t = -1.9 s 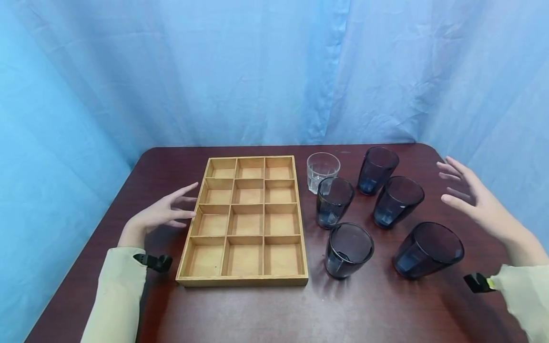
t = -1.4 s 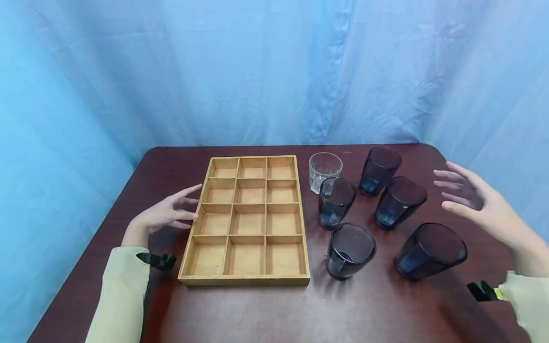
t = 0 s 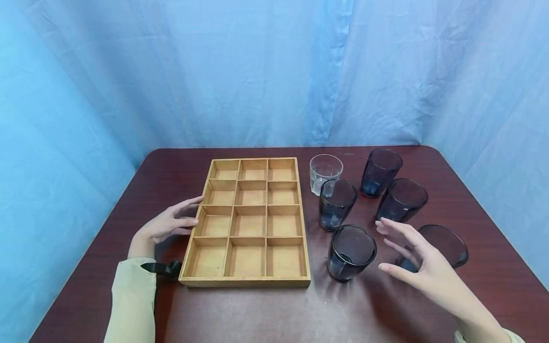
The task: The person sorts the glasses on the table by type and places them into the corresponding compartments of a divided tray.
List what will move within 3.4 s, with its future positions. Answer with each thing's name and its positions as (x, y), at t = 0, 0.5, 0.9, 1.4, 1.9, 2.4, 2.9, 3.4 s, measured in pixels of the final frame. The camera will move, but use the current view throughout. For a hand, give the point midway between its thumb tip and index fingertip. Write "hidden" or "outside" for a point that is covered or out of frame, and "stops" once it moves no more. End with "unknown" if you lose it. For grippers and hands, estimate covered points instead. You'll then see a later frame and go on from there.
short smoky gray glass: (351, 252) (351, 252) (351, 252) (351, 252) (350, 252) (346, 254) (336, 242) (316, 226)
right hand: (384, 240) (364, 244) (359, 243) (357, 243) (354, 245) (350, 243) (340, 231) (320, 216)

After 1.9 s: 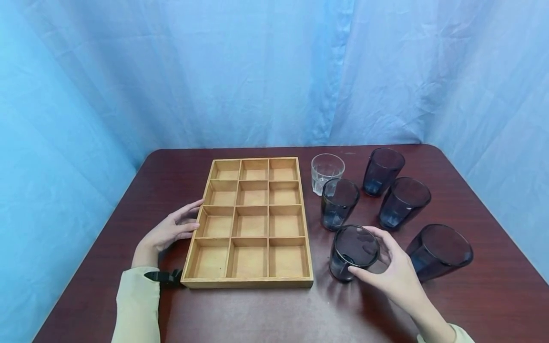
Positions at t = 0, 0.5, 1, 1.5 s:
short smoky gray glass: (353, 252) (349, 254) (338, 242) (318, 226)
right hand: (357, 245) (353, 243) (343, 231) (323, 216)

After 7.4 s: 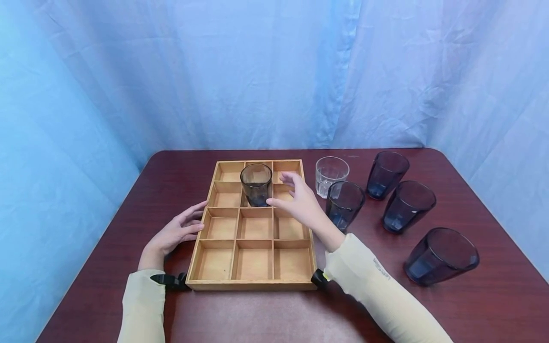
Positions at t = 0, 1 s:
right hand: (278, 185) (288, 191)

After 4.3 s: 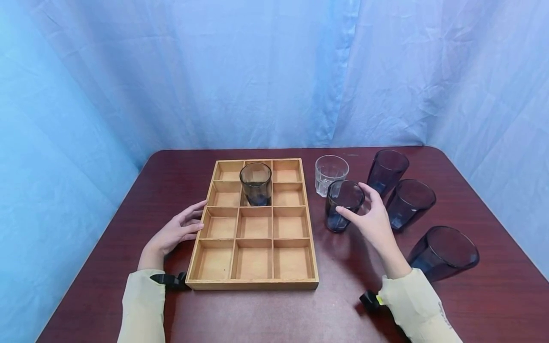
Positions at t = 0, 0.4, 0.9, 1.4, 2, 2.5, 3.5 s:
short smoky gray glass: (343, 206) (343, 205) (343, 206) (344, 206) (341, 203) (333, 197) (315, 180)
right hand: (353, 194) (352, 195) (351, 194) (351, 195) (348, 191) (341, 186) (323, 170)

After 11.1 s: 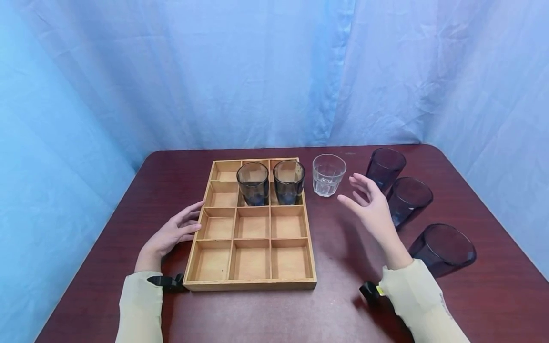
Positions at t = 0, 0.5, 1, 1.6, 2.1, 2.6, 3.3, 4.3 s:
right hand: (350, 184) (344, 173) (345, 169) (344, 167) (343, 165) (342, 167) (338, 168) (337, 171)

